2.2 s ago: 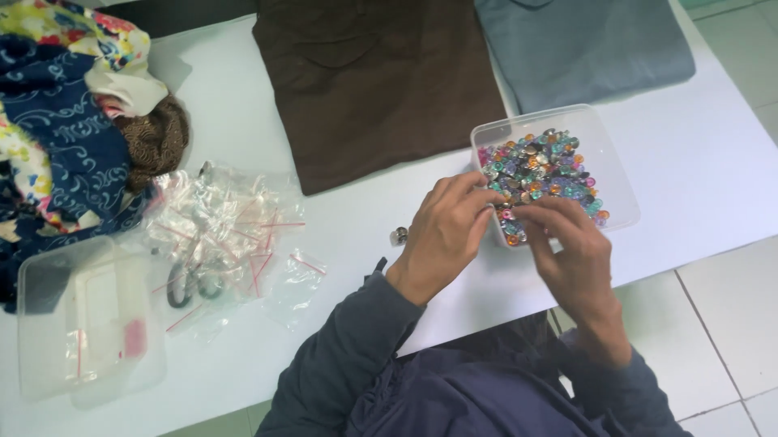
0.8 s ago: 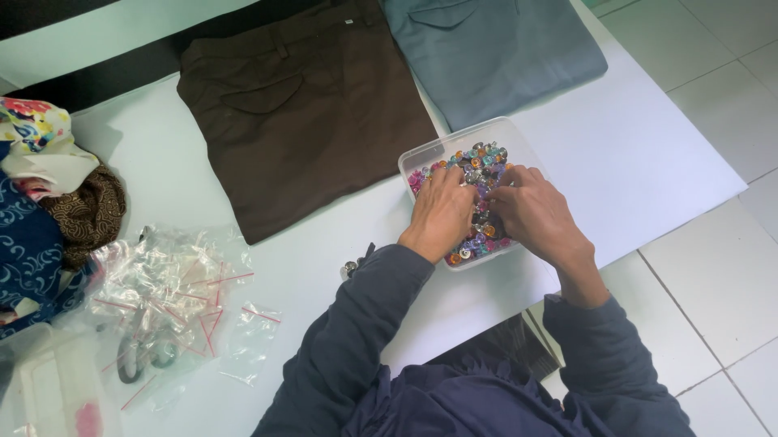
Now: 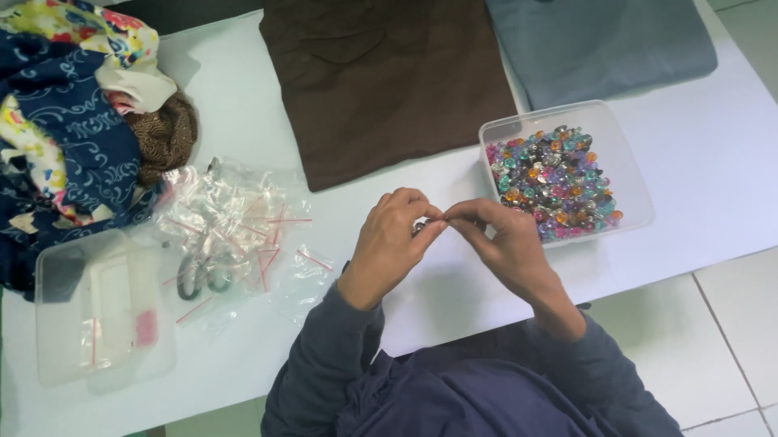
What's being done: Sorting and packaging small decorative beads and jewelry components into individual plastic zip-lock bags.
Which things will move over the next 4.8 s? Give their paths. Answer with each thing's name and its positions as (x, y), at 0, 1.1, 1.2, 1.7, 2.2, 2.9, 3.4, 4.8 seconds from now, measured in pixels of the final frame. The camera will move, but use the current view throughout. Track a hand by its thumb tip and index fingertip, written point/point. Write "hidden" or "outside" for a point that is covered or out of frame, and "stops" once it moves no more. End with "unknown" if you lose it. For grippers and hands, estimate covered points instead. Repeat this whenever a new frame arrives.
small clear zip-lock bag with red seal: (300, 285) (300, 285) (300, 285) (300, 285) (300, 285) (300, 285) (300, 285) (344, 258)
left hand: (441, 225)/(438, 219) (525, 216)/(527, 205) (562, 210)/(562, 204) (578, 194)/(576, 194) (557, 185)/(557, 191) (430, 238)/(423, 209) (433, 239)/(427, 213) (333, 264)/(326, 266)
right hand: (454, 226)/(446, 214) (555, 226)/(552, 213) (606, 200)/(606, 192) (594, 196)/(599, 196) (555, 205)/(558, 195) (449, 222)/(437, 213) (448, 222)/(440, 206) (371, 257)/(364, 249)

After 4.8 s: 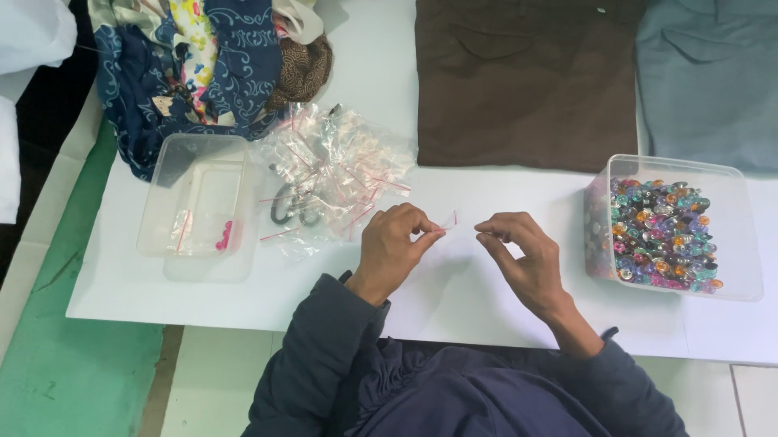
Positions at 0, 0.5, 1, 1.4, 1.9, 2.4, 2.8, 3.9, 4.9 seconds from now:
small clear zip-lock bag with red seal: (435, 233) (468, 230) (483, 235) (491, 238) (491, 239) (459, 198) (480, 231) (469, 231) (472, 234)
dark faceted bead with silver back: hidden hidden hidden hidden hidden (525, 220) (525, 217) (462, 228) hidden
dark faceted bead with silver back: hidden hidden hidden hidden hidden (533, 222) (533, 222) (518, 210) hidden
left hand: (441, 232)/(434, 232) (470, 238)/(463, 240) (504, 260)/(504, 205) (514, 256)/(519, 208) (515, 258)/(518, 216) (486, 210)/(474, 162) (502, 250)/(498, 202) (489, 245)/(483, 207) (493, 251)/(488, 212)
right hand: (481, 237)/(479, 227) (475, 244)/(487, 234) (495, 247)/(500, 254) (502, 243)/(509, 248) (499, 245)/(503, 244) (546, 227)/(542, 213) (542, 225)/(543, 215) (524, 215)/(524, 213) (515, 221)/(515, 212)

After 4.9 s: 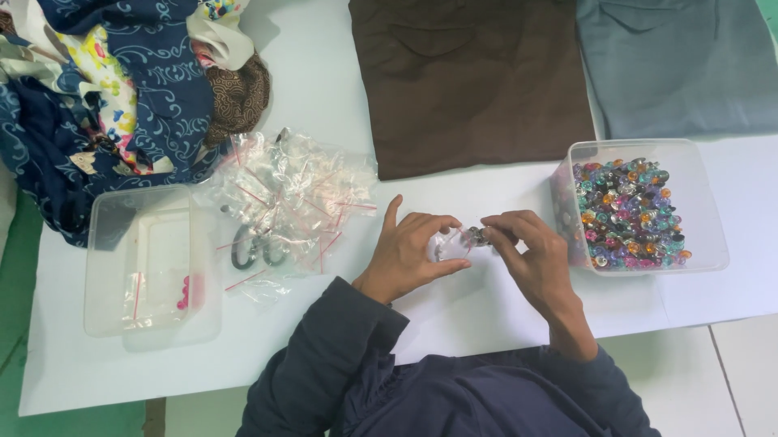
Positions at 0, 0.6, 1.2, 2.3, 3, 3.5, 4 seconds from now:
small clear zip-lock bag with red seal: (446, 245) (435, 224) (442, 246) (443, 244) (448, 246) (438, 226) (447, 250)
dark faceted bead with silver back: hidden (502, 244) (464, 242) hidden hidden hidden hidden
left hand: (470, 267)/(458, 226) (458, 243)/(437, 198) (461, 265)/(453, 225) (464, 264)/(457, 227) (465, 265)/(460, 228) (454, 245)/(440, 206) (466, 270)/(457, 237)
right hand: (487, 231)/(485, 221) (506, 250)/(504, 237) (468, 250)/(459, 235) (477, 235)/(475, 229) (487, 244)/(487, 237) (493, 213)/(494, 210) (482, 220)/(486, 217)

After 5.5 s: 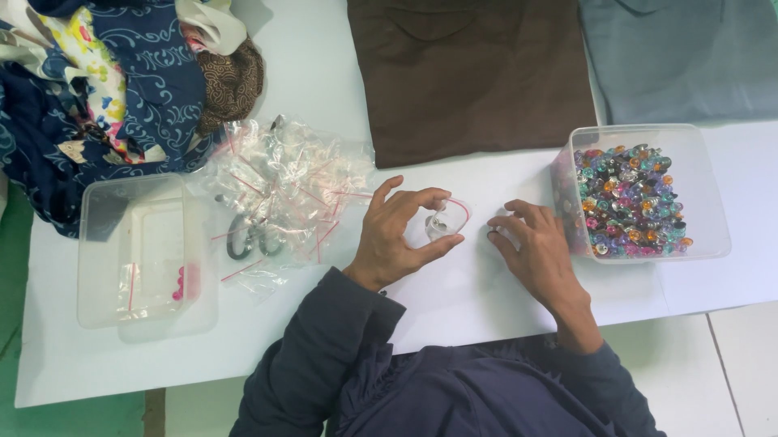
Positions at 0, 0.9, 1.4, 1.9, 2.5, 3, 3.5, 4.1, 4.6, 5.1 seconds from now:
small clear zip-lock bag with red seal: (442, 221) (444, 219) (451, 236) (447, 236) (464, 227) (448, 215) (465, 221) (462, 226) (470, 228) (469, 219)
dark faceted bead with silver back: (492, 234) (492, 234) (494, 217) hidden hidden hidden hidden hidden hidden hidden
left hand: (460, 240)/(446, 194) (462, 241)/(442, 194) (471, 251)/(460, 216) (471, 247)/(456, 219) (445, 236)/(441, 196) (457, 227)/(445, 227) (448, 217)/(450, 209) (454, 246)/(444, 226) (447, 235)/(444, 225) (456, 230)/(448, 225)
right hand: (496, 235)/(493, 224) (508, 225)/(506, 212) (498, 222)/(497, 215) (451, 246)/(456, 241) (475, 223)/(469, 217) (463, 238)/(469, 201) (461, 233)/(465, 221) (464, 232)/(465, 223) (463, 231)/(464, 223) (452, 240)/(460, 232)

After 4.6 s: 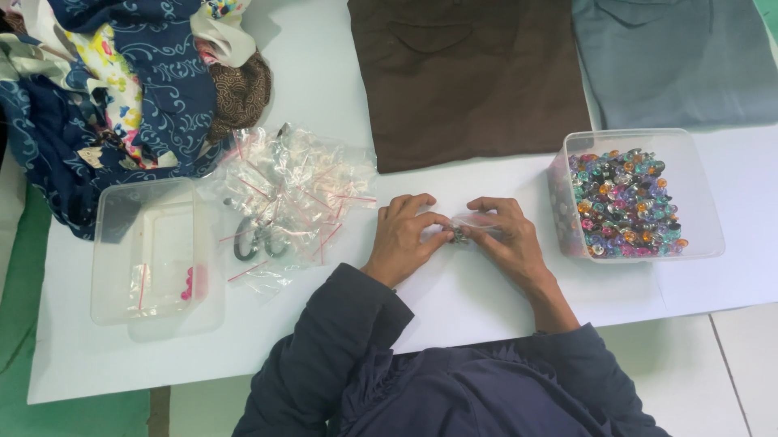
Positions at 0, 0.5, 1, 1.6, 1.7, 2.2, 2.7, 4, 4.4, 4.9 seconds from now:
left hand: (448, 235)/(445, 226) (457, 229)/(450, 225) (455, 231)/(453, 203) (465, 233)/(463, 215) (461, 231)/(460, 222) (465, 231)/(469, 224) (465, 228)/(463, 209) (464, 235)/(462, 234) (458, 222)/(463, 220) (461, 224)/(462, 222)
right hand: (464, 231)/(465, 223) (453, 240)/(461, 232) (478, 222)/(479, 196) (470, 234)/(467, 209) (471, 236)/(467, 211) (478, 226)/(475, 222) (481, 221)/(478, 216) (474, 223)/(471, 227) (477, 222)/(473, 225) (482, 218)/(476, 233)

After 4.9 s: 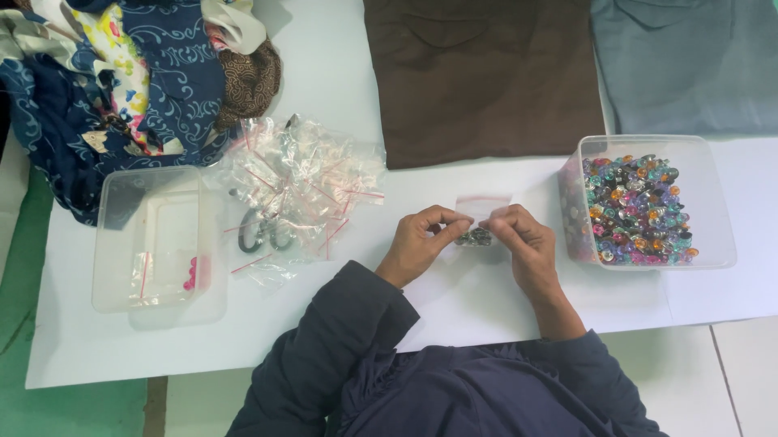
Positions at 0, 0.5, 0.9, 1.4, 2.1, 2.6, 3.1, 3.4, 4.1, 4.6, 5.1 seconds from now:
left hand: (470, 225)/(471, 223) (467, 224)/(470, 209) (472, 240)/(467, 224) (472, 238)/(466, 243) (474, 248)/(471, 221) (477, 252)/(473, 216) (481, 247)/(478, 230) (474, 232)/(472, 230) (478, 233)/(473, 221) (468, 222)/(460, 227) (469, 227)/(464, 221)
right hand: (492, 220)/(484, 234) (486, 228)/(485, 221) (493, 228)/(487, 224) (495, 223)/(488, 218) (482, 234)/(478, 222) (483, 233)/(491, 196) (487, 236)/(498, 191) (476, 233)/(475, 217) (486, 228)/(491, 203) (486, 227)/(481, 225) (477, 234)/(477, 230)

